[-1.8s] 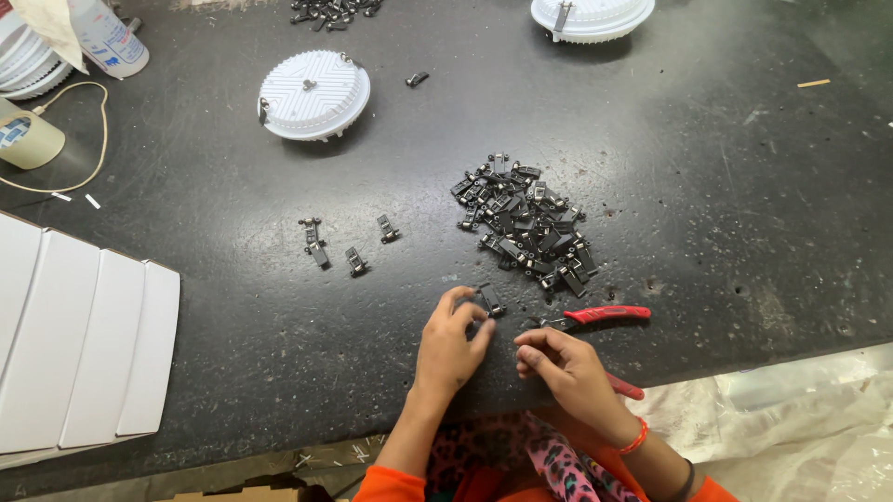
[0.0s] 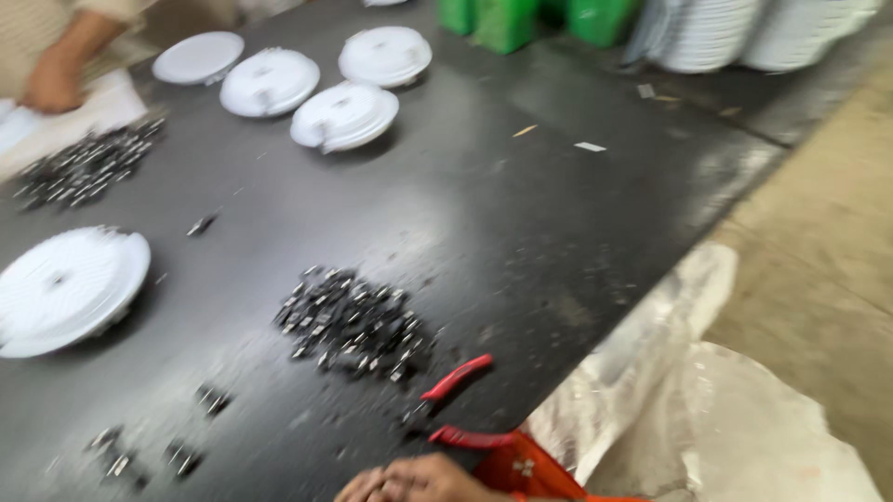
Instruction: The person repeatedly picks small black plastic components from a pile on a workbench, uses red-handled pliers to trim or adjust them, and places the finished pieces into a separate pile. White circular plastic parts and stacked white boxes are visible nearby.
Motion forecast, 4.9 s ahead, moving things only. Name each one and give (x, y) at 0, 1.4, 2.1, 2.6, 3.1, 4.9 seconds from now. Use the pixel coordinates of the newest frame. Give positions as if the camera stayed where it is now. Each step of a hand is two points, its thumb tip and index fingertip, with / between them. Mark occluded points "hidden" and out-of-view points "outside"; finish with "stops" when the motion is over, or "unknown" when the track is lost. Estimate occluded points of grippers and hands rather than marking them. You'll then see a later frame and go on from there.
red-handled pliers: (449, 411) outside outside outside outside hidden
left hand: (381, 471)/(388, 466) outside/(377, 497) outside outside outside unknown
right hand: outside outside/(397, 482) outside/(392, 485) outside/(398, 494) outside/(384, 490) unknown

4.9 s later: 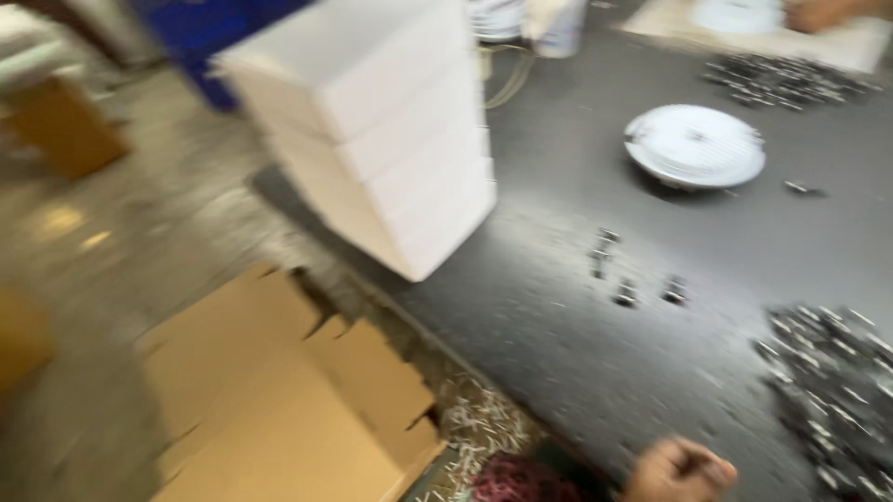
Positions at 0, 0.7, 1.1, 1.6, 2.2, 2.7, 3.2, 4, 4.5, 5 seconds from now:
black spring clip: hidden outside outside (732, 208) stops
black spring clip: hidden hidden hidden hidden (802, 475) hidden hidden outside outside outside

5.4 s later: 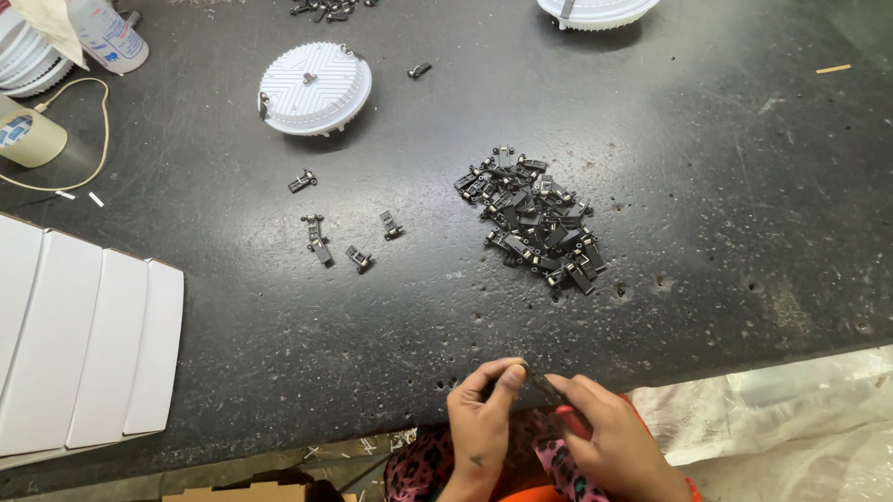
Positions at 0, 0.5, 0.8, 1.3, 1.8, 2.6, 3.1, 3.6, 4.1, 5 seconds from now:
red-handled pliers: (558, 402) (582, 333) (582, 333) (582, 333) (582, 333) (582, 333) (582, 333) (582, 333) (582, 333) (560, 389)
black spring clip: (522, 367) (523, 370) (495, 386) (477, 364) (507, 373) (338, 196) (336, 161) stops
black spring clip: hidden hidden hidden hidden hidden hidden (468, 276) (508, 375) (508, 371) (509, 365)
left hand: (518, 372)/(522, 363) (514, 375)/(518, 369) (492, 367)/(492, 344) (490, 362)/(483, 347) (503, 382)/(501, 359) (405, 233)/(399, 213) (474, 278)/(479, 270) (502, 379)/(510, 345) (469, 348)/(484, 350) (507, 369)/(512, 362)
right hand: (568, 421)/(549, 370) (539, 383)/(535, 361) (538, 373)/(538, 367) (528, 382)/(519, 371) (538, 378)/(534, 369) (516, 374)/(512, 357) (527, 365)/(520, 357) (527, 375)/(528, 376) (553, 360)/(547, 372) (567, 410)/(543, 347)

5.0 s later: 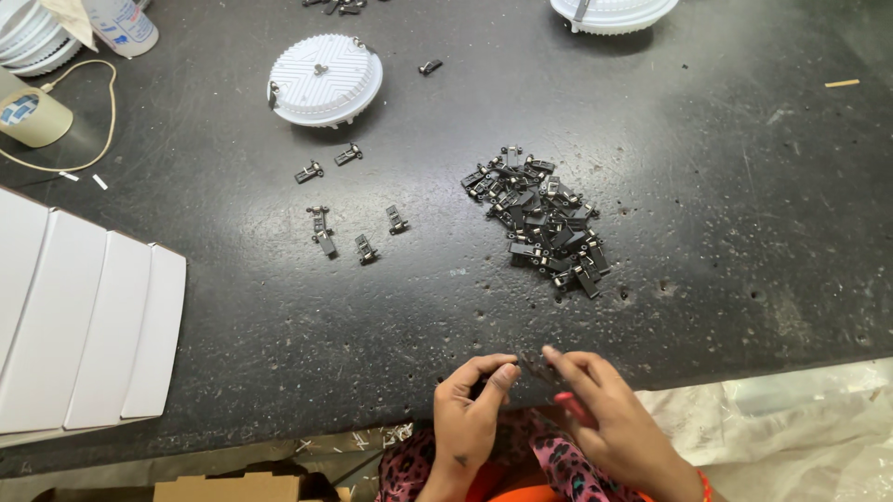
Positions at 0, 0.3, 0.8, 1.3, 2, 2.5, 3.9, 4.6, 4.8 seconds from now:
red-handled pliers: (562, 390) (566, 395) (577, 380) (579, 329) stops
black spring clip: (511, 365) (519, 373) (515, 370) (521, 383) (495, 368) (504, 375) (368, 181) stops
black spring clip: (525, 250) (525, 250) (525, 250) (525, 250) (525, 250) (525, 250) (525, 250) (521, 272) (536, 325)
left hand: (509, 369)/(514, 362) (517, 374)/(520, 369) (509, 370)/(517, 363) (514, 377)/(521, 366) (487, 370)/(482, 354) (502, 385)/(495, 366) (491, 234)/(482, 223) (530, 280)/(523, 269) (530, 342)/(524, 316)
right hand: (567, 412)/(545, 349) (567, 418)/(545, 361) (568, 398)/(560, 346) (539, 390)/(537, 376) (529, 381)/(520, 369) (532, 376)/(526, 365) (506, 376)/(503, 364) (551, 347)/(548, 338) (564, 343)/(559, 332)

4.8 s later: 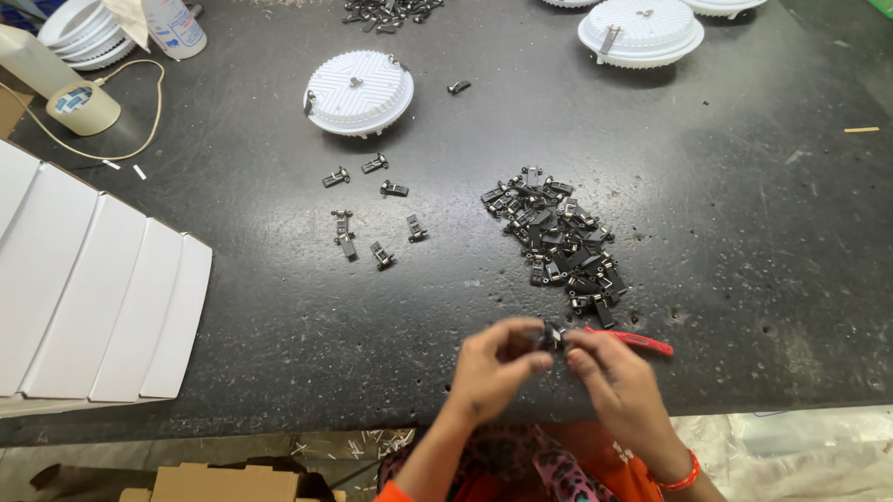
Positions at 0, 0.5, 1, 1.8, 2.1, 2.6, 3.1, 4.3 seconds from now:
red-handled pliers: (603, 343) (603, 343) (603, 343) (588, 373) (571, 403) (579, 408) (579, 416) (591, 345)
black spring clip: (550, 339) (527, 392) (510, 390) (483, 388) (522, 382) (534, 385) (535, 389) (490, 408)
left hand: (542, 355)/(537, 329) (532, 398)/(540, 373) (463, 351)/(482, 350) (510, 376)/(511, 365) (519, 385)/(524, 380) (529, 393)/(530, 388) (531, 395)/(528, 389) (487, 368)/(494, 346)
right hand: (576, 359)/(572, 348) (536, 395)/(536, 402) (573, 374)/(574, 393) (606, 404)/(588, 344) (572, 426)/(550, 369) (575, 439)/(556, 375) (575, 440)/(557, 387) (526, 408)/(531, 389)

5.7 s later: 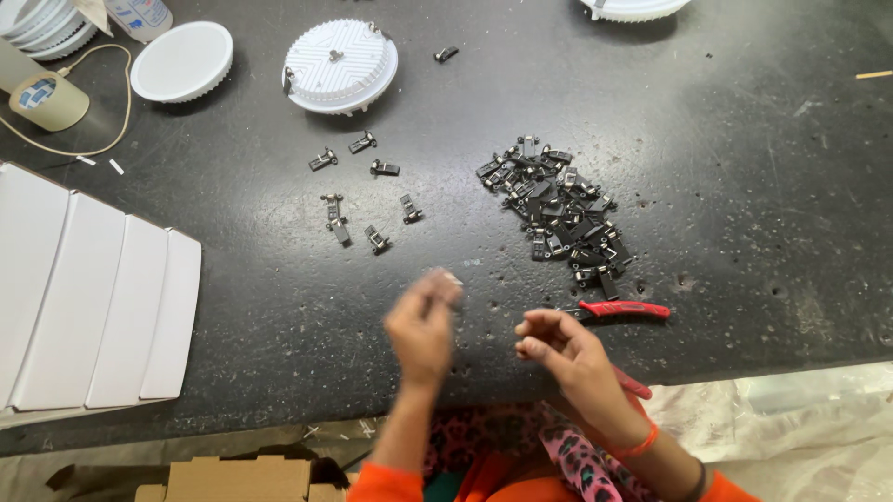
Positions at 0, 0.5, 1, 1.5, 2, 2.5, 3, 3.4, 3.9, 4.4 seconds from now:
red-handled pliers: (592, 321) (592, 321) (592, 321) (592, 321) (592, 321) (579, 327) (567, 386) (569, 393) (591, 322) (586, 316)
black spring clip: (449, 283) (340, 177) stops
black spring clip: (539, 245) (533, 241) (527, 344) (531, 365) (533, 364) (469, 360) (501, 374) (538, 364) (522, 368) (515, 366)
left hand: (449, 286)/(448, 276) (542, 244)/(525, 229) (517, 362)/(517, 328) (498, 351)/(507, 352) (524, 368)/(527, 355) (490, 343)/(497, 336) (516, 365)/(520, 360) (526, 371)/(527, 365) (514, 368)/(524, 362) (499, 361)/(505, 346)
right hand: (533, 348)/(528, 329) (531, 366)/(526, 347) (549, 352)/(543, 347) (535, 372)/(523, 379) (542, 375)/(519, 369) (578, 379)/(576, 306) (570, 405)/(550, 350) (574, 415)/(552, 364) (569, 350)/(573, 306) (532, 370)/(535, 360)

